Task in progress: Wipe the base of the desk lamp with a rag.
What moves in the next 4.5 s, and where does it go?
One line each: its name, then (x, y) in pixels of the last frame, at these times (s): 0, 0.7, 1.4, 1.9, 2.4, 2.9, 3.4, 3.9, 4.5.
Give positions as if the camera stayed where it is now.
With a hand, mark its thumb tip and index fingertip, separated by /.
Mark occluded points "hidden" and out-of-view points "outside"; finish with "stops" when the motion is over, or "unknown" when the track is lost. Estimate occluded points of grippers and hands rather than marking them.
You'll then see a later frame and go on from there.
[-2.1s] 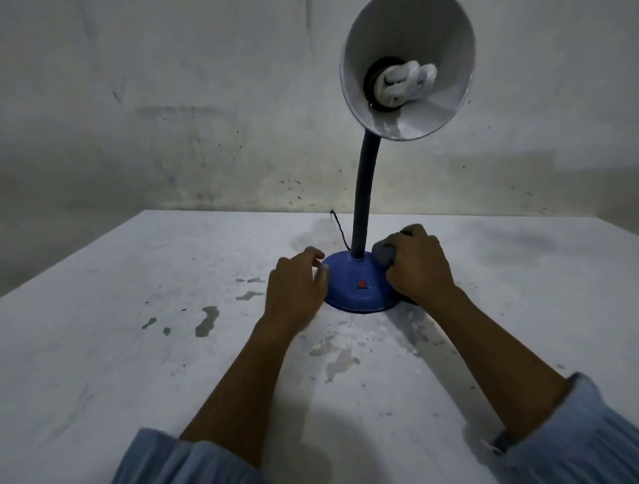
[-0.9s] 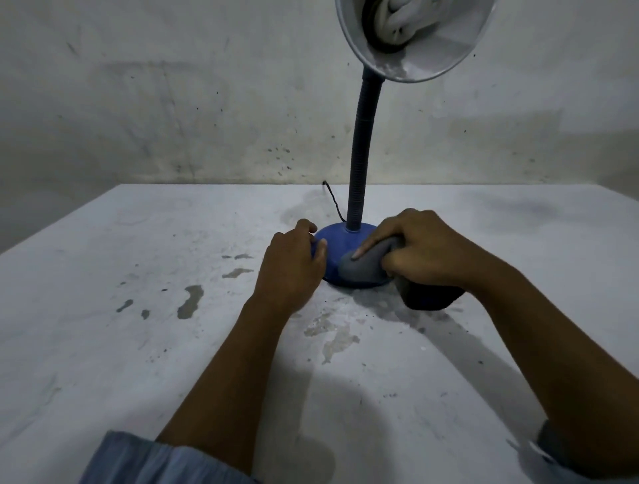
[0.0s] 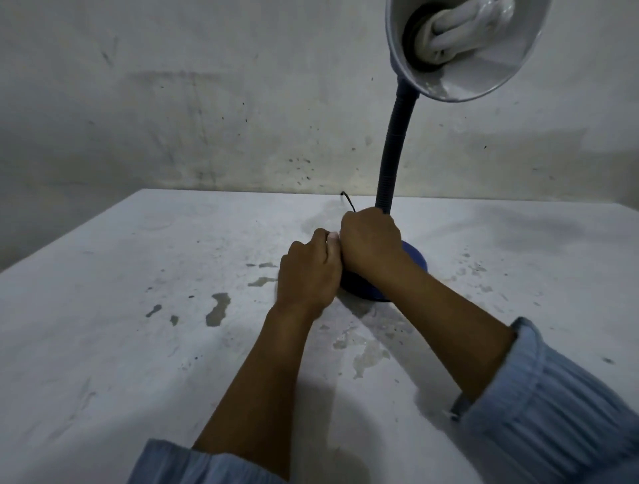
gray rag: (351, 276) (421, 269) (365, 272) (424, 272) (441, 252) (357, 287) (335, 244) (426, 247) (445, 253)
left hand: (334, 231)/(335, 248) (340, 228)/(333, 239) (327, 222)/(312, 220) (352, 230)/(346, 224) (360, 235)/(351, 227) (327, 218)/(312, 219) (310, 217)/(305, 222) (365, 235)/(359, 242) (371, 246)/(362, 249)
right hand: (350, 229)/(355, 228) (398, 244)/(409, 236) (334, 246)/(331, 246) (425, 270)/(403, 269) (445, 256)/(433, 243) (347, 253)/(355, 238) (338, 245)/(331, 246) (434, 251)/(412, 235) (454, 257)/(438, 244)

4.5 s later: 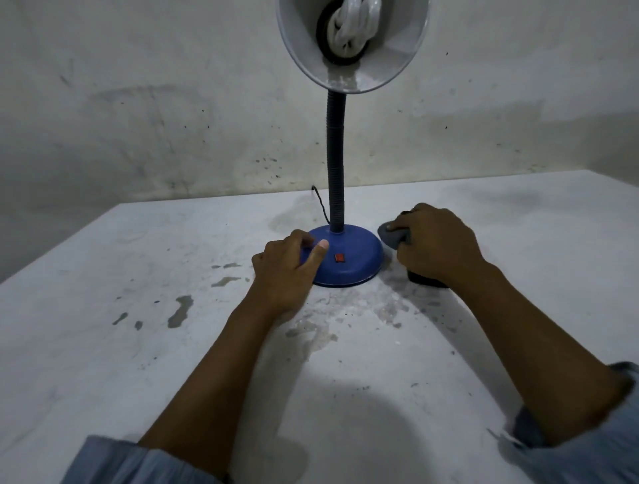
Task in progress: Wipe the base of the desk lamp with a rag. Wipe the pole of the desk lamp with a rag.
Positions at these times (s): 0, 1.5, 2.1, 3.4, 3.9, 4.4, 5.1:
blue desk lamp: (335, 150) (261, 137) (252, 143) (251, 139) (253, 141) (252, 142) (258, 141)
gray rag: (395, 237) (381, 220) (372, 227) (380, 220) (390, 214) (359, 210) (366, 181)
left hand: (320, 237)/(316, 240) (300, 178)/(300, 179) (292, 179)/(292, 179) (294, 178)/(294, 179) (295, 178)/(297, 180) (293, 179)/(295, 180) (296, 177)/(298, 176)
right hand: (402, 240)/(389, 229) (384, 223)/(367, 204) (373, 234)/(359, 215) (387, 223)/(372, 207) (398, 221)/(387, 199) (372, 221)/(349, 199) (376, 188)/(355, 172)

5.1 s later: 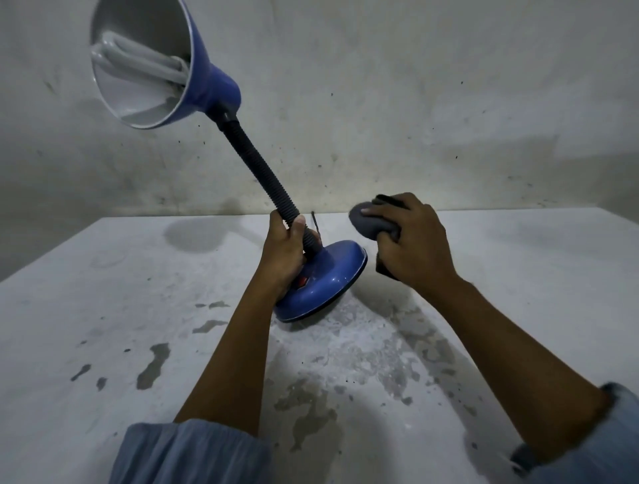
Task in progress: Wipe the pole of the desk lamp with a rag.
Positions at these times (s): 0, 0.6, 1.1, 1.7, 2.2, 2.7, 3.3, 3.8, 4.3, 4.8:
blue desk lamp: (257, 168) (257, 167) (268, 165) (267, 163) (268, 164) (272, 163) (267, 164) (284, 165) (285, 166) (276, 166)
gray rag: (374, 223) (379, 272) (394, 245) (393, 262) (392, 270) (395, 265) (383, 242) (376, 245) (385, 276) (384, 283)
left hand: (297, 211)/(299, 209) (299, 211)/(300, 210) (305, 213)/(307, 215) (305, 213)/(305, 215) (305, 212)/(305, 213) (307, 213)/(306, 214) (304, 213)/(304, 214) (313, 213)/(312, 214) (315, 215)/(313, 214) (309, 213)/(308, 212)
right hand: (385, 232)/(362, 211) (395, 271)/(367, 262) (406, 249)/(381, 240) (401, 257)/(380, 261) (398, 265)/(380, 258) (406, 263)/(388, 257) (392, 235)/(375, 236) (385, 241)/(370, 236) (392, 274)/(382, 270) (387, 290)/(376, 274)

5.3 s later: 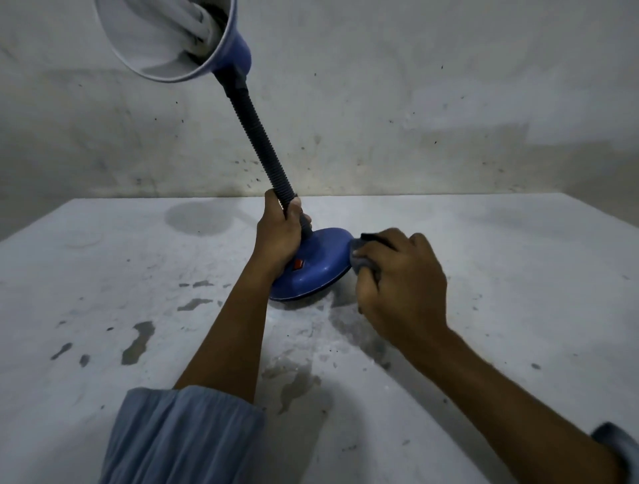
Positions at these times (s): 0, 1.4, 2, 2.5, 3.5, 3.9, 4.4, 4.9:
blue desk lamp: (261, 143) (317, 145) (298, 149) (304, 149) (301, 147) (300, 148) (296, 147) (292, 147)
gray rag: (364, 255) (419, 258) (416, 257) (391, 272) (370, 291) (397, 270) (406, 263) (403, 261)
left hand: (294, 193)/(292, 194) (333, 196)/(318, 194) (322, 195)/(309, 194) (326, 195)/(312, 196) (324, 196)/(311, 196) (324, 197)/(309, 195) stops
right hand: (366, 263)/(356, 251) (428, 258)/(414, 245) (425, 249)/(406, 239) (401, 271)/(382, 261) (373, 287)/(356, 284) (398, 270)/(386, 261) (408, 265)/(396, 246) (409, 271)/(395, 258)

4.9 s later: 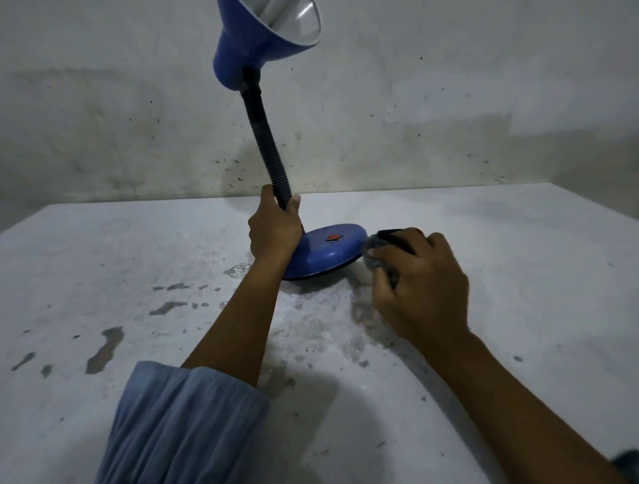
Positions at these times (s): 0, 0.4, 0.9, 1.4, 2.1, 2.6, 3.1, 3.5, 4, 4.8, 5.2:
blue desk lamp: (265, 142) (271, 143) (275, 142) (276, 142) (270, 142) (274, 143) (274, 143) (274, 143) (274, 143) (278, 140) (311, 146)
gray rag: (379, 254) (375, 262) (399, 253) (388, 262) (391, 251) (387, 253) (377, 265) (397, 250) (344, 287) (371, 269) (382, 263)
left hand: (295, 191)/(283, 190) (298, 191)/(285, 191) (301, 193)/(288, 191) (301, 192)/(288, 190) (297, 191)/(285, 189) (299, 191)/(287, 189) (299, 191)/(287, 189) (299, 191)/(287, 190) (300, 191)/(287, 191) (305, 192)/(299, 205) (323, 201)/(314, 210)
right hand: (385, 264)/(372, 252) (376, 263)/(365, 259) (380, 260)/(396, 228) (376, 269)/(366, 250) (376, 255)/(383, 231) (369, 250)/(376, 231) (361, 268)/(359, 249) (377, 248)/(382, 226) (328, 289)/(325, 264) (352, 275)/(364, 249) (365, 264)/(374, 242)

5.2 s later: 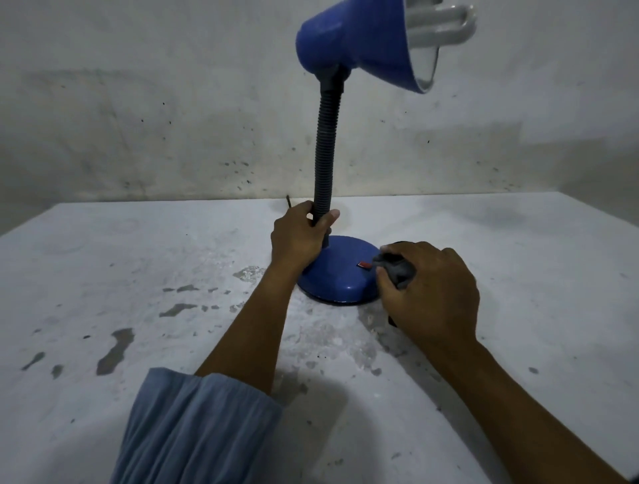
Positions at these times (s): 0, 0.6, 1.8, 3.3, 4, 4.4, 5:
blue desk lamp: (324, 151) (330, 149) (315, 137) (320, 138) (335, 149) (341, 142) (334, 148)
gray rag: (395, 269) (409, 263) (414, 249) (380, 264) (379, 257) (328, 256) (284, 240)
left hand: (336, 205)/(326, 215) (338, 235)/(329, 216) (335, 209)/(322, 199) (336, 209)/(321, 197) (335, 230)/(330, 204) (313, 208)/(346, 225) (293, 234)/(280, 211)
right hand: (378, 270)/(388, 248) (392, 262)/(400, 242) (397, 244)/(406, 225) (361, 260)/(366, 238) (374, 244)/(402, 215) (331, 243)/(340, 236) (319, 212)/(321, 217)

